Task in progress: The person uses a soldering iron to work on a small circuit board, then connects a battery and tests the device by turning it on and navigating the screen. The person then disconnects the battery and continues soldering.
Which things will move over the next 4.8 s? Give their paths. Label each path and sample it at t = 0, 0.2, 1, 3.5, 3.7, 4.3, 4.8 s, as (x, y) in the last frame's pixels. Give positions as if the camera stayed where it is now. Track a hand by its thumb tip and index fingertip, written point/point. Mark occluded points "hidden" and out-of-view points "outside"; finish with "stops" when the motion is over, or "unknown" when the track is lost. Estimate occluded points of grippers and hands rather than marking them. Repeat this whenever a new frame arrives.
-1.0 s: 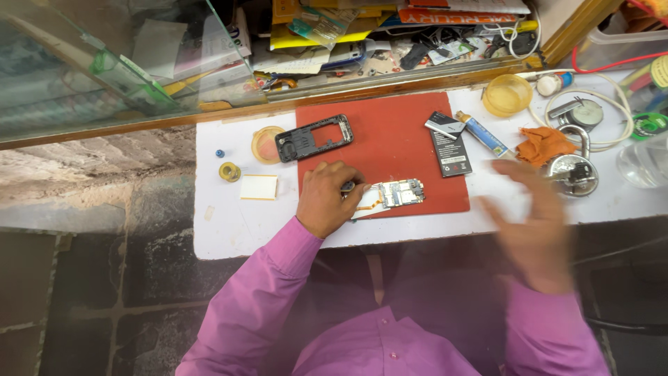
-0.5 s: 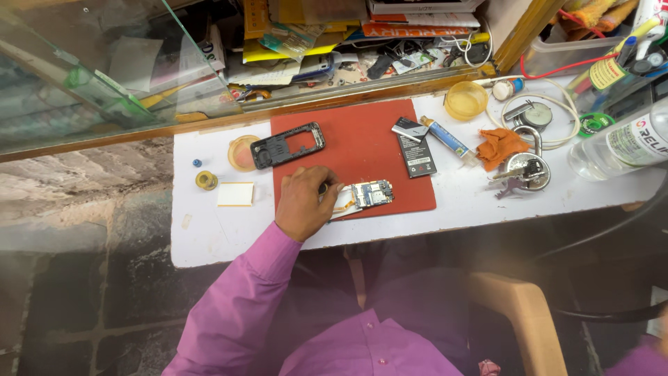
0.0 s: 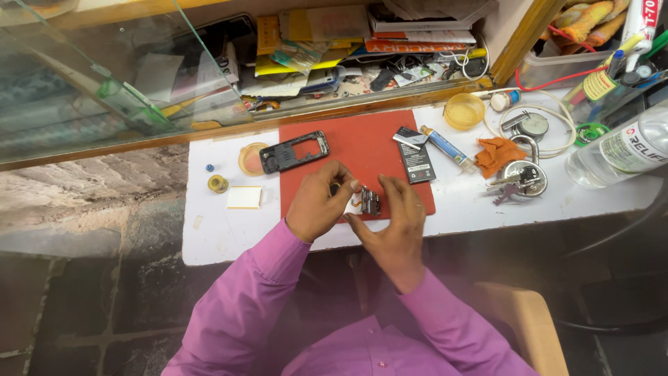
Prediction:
small phone circuit board: (368, 202) (369, 203) (362, 202) (351, 206) (346, 207) (336, 211) (360, 200)
grey corded soldering iron: hidden hidden hidden hidden (504, 242) (342, 185) (380, 165)
left hand: (356, 182)/(349, 184) (356, 184)/(351, 186) (329, 197)/(323, 198) (332, 213)/(323, 201) (328, 213)/(323, 204) (318, 212)/(312, 208) (345, 179)/(342, 174)
right hand: (351, 216)/(384, 177) (353, 210)/(376, 185) (353, 217)/(353, 202) unknown

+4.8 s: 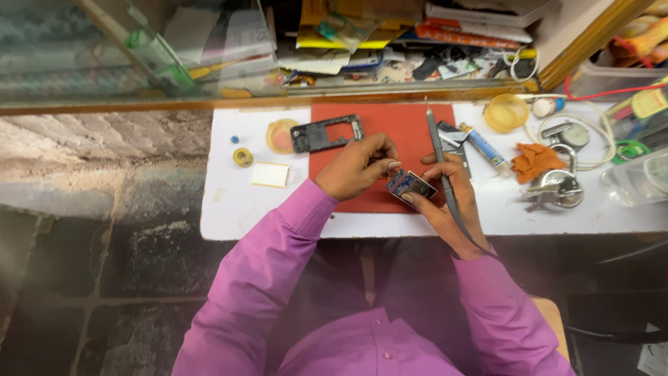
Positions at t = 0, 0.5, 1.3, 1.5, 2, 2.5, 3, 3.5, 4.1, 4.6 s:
small phone circuit board: (410, 186) (482, 106) (507, 15) (495, 3) (487, 11) (484, 23) (478, 33) (471, 48) stops
grey corded soldering iron: (438, 153) (551, 102) (581, 16) (567, 2) (549, 9) (542, 22) (530, 34) (517, 54) (514, 58) (513, 61)
left hand: (396, 163)/(393, 159) (441, 61)/(436, 63) (499, 13)/outside (488, 3)/outside outside (468, 2)/outside (466, 14)/(478, 11) (461, 30)/(470, 29) (459, 35)/(468, 33) (459, 36)/(467, 34)
right hand: (406, 197)/(428, 173) (483, 115)/(536, 98) (504, 32)/(572, 15) (490, 20)/(556, 6) (478, 21)/(536, 11) (475, 30)/(528, 22) (472, 39)/(519, 32) (468, 52)/(511, 46) (465, 55)/(507, 50) (468, 56)/(508, 51)

